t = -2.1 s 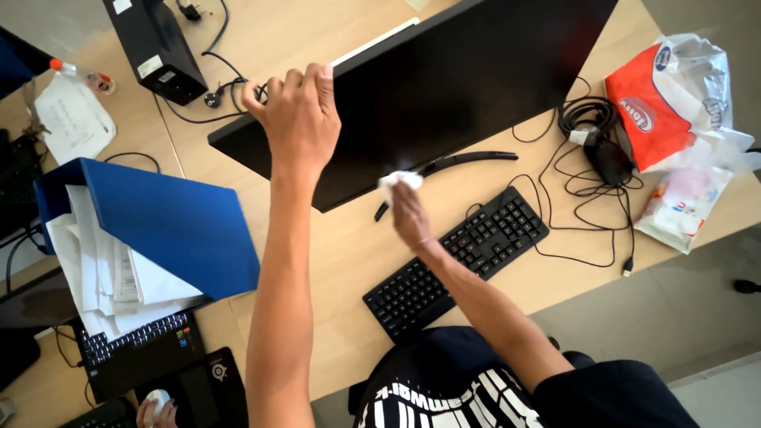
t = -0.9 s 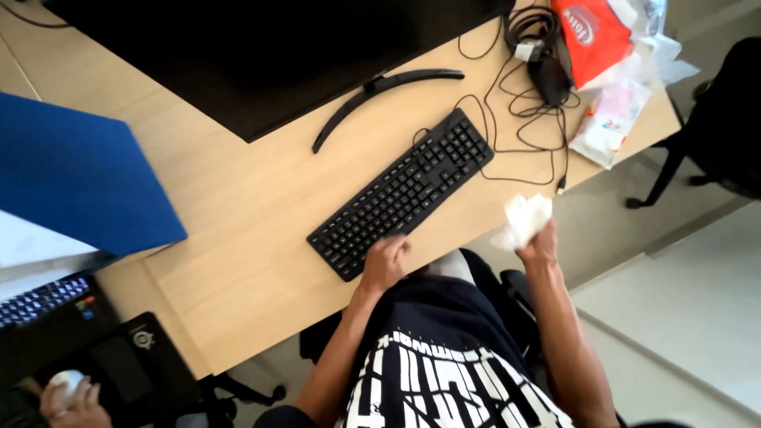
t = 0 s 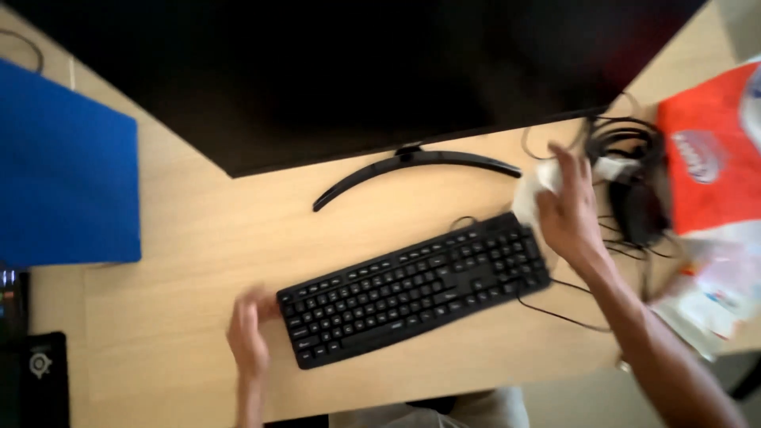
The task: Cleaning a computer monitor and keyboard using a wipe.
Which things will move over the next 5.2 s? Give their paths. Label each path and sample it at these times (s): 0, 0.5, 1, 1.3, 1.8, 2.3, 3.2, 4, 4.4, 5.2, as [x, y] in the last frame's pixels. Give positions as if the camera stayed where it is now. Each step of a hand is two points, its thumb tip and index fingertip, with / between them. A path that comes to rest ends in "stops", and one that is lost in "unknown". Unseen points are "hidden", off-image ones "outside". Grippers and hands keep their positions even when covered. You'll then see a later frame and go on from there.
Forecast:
white cleaning wipe: [537, 190] [440, 149] [426, 148] [434, 164] [434, 175] [438, 148] [509, 175] [433, 163] [423, 151] [436, 148]
black keyboard: [414, 289] [413, 317] stops
left hand: [247, 300]/[258, 288] [350, 204]/[348, 188] [378, 196]/[379, 182] [379, 201]/[380, 187] [381, 202]/[382, 187] [381, 199]/[382, 184] [384, 198]/[373, 163] [381, 197]/[368, 172] [379, 201]/[363, 156] [381, 199]/[379, 185]
right hand: [544, 196]/[548, 152] [439, 180]/[432, 162] [425, 168]/[421, 146] [424, 183]/[421, 157] [426, 198]/[427, 168] [432, 165]/[425, 148] [494, 199]/[492, 169] [413, 185]/[418, 164] [409, 167]/[416, 160] [411, 166]/[416, 157]

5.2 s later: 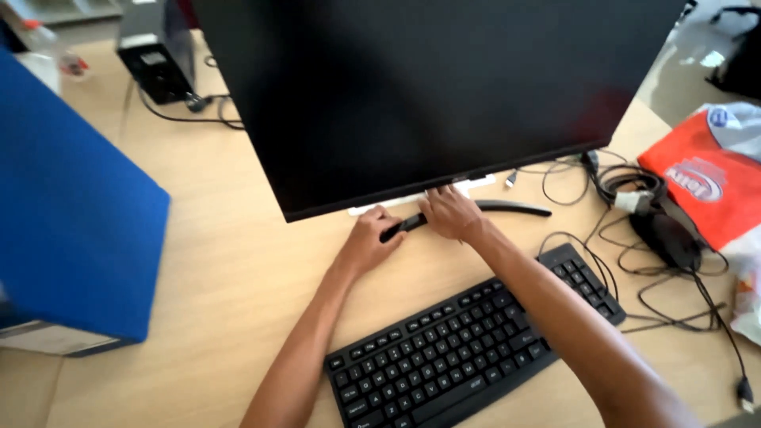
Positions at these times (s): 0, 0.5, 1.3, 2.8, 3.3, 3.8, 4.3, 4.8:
white cleaning wipe: [449, 190] [419, 209] [446, 198] [471, 170] [348, 193] [330, 189] [363, 195] [443, 188]
left hand: [404, 235]/[401, 222] [403, 239]/[393, 194] [407, 237]/[406, 219] [405, 236]/[406, 221] [405, 240]/[405, 219] [403, 241]/[404, 211] [406, 238]/[408, 224] [418, 241]/[417, 225]
right hand: [427, 210]/[431, 204] [425, 242]/[407, 221] [458, 224]/[435, 202] [482, 183]/[467, 170] [363, 213]/[341, 188] [356, 212]/[316, 201] [374, 230]/[356, 209] [449, 220]/[423, 197]

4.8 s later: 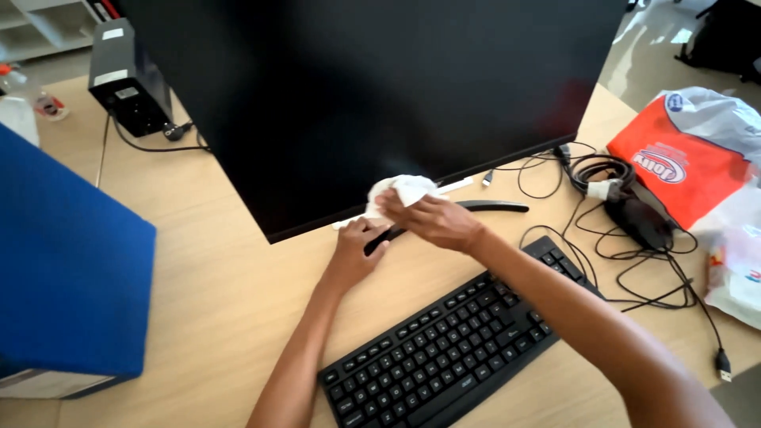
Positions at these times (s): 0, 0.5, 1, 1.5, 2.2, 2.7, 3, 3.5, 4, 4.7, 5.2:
white cleaning wipe: [401, 193] [502, 156] [489, 164] [580, 132] [475, 201] [470, 204] [402, 236] [373, 265] [506, 268] [512, 354] [509, 354]
left hand: [385, 246]/[383, 230] [383, 244]/[385, 228] [382, 246]/[383, 230] [382, 249]/[382, 231] [382, 237]/[381, 222] [380, 233]/[380, 214] [377, 236]/[378, 217] [372, 235]/[372, 224] [428, 404]/[388, 316] outside/[407, 320] outside/[405, 318]
right hand: [411, 223]/[381, 203] [513, 188]/[482, 162] [487, 184]/[469, 170] [578, 151]/[567, 140] [493, 199]/[481, 188] [459, 226]/[451, 212] [417, 265]/[391, 246] [379, 293]/[362, 281] [526, 279]/[499, 258] [531, 404]/[500, 374] [515, 385]/[496, 366]

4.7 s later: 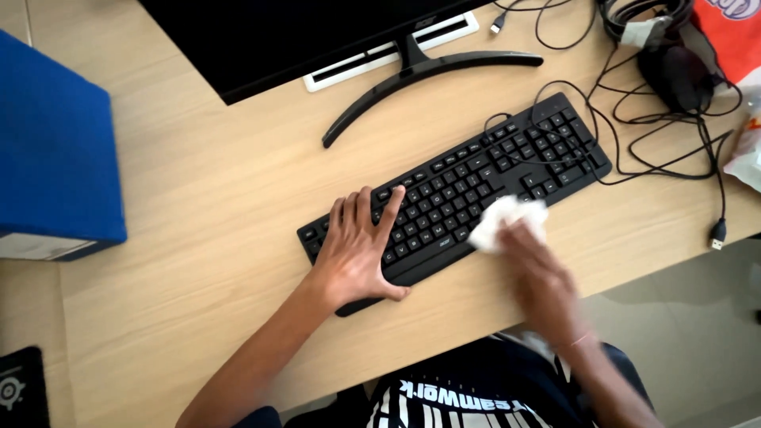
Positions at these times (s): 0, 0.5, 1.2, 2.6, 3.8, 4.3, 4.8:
white cleaning wipe: [508, 222] [505, 223] [500, 226] [538, 158] [630, 102] [705, 3] outside
black keyboard USB cable: [636, 145] [636, 145] [636, 145] [636, 145] [615, 104] [643, 73] outside
left hand: [403, 295]/[396, 187] [410, 289]/[394, 185] [411, 285]/[400, 182] [405, 283]/[398, 188] [353, 291]/[355, 188] [356, 290]/[358, 181] [355, 287]/[360, 179]
right hand: [519, 268]/[491, 240] [506, 251]/[489, 234] [495, 257]/[489, 238] [547, 192]/[510, 167] [616, 119]/[630, 122] [672, 8]/[680, 3] outside

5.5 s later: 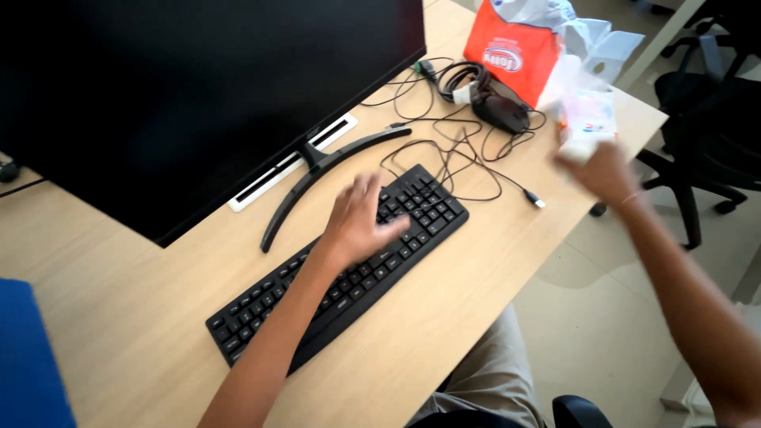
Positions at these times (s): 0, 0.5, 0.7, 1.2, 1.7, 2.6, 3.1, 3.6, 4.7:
white cleaning wipe: [579, 147] [554, 214] [667, 224] [749, 232] outside [492, 129] [491, 137] [497, 119] [491, 217]
black keyboard USB cable: [461, 164] [479, 170] [476, 128] [455, 20] [457, 12] outside [398, 12] [377, 92] [337, 204]
left hand: [407, 223]/[382, 172] [482, 165]/[465, 153] [485, 79]/[475, 93] outside/[452, 14] outside outside outside outside/[361, 18] [279, 181]/[295, 192]
right hand: [553, 158]/[562, 148] [546, 222]/[549, 214] [638, 223]/[633, 218] unknown

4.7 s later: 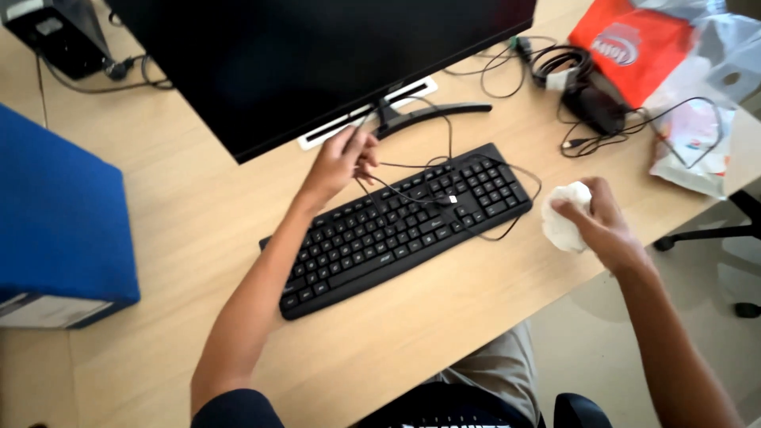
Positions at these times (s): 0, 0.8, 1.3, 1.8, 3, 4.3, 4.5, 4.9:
white cleaning wipe: [566, 215] [569, 204] [368, 288] [456, 256] [535, 218] [483, 254] [486, 261] [494, 249]
black keyboard: [396, 231] [392, 226] [383, 228] [384, 228] [400, 231] [400, 247] stops
black keyboard USB cable: [410, 166] [355, 186] stops
left hand: [364, 130]/[375, 144] [281, 210]/[291, 209] [275, 234]/[287, 228] [277, 235]/[289, 231] [437, 180]/[431, 163] [415, 249]/[424, 239] stops
right hand: [555, 204]/[567, 192] [582, 223]/[579, 206] [391, 328]/[365, 300] [455, 290]/[443, 278] [550, 231]/[540, 215] [484, 291]/[451, 260] [486, 297]/[455, 270] [493, 282]/[457, 259]

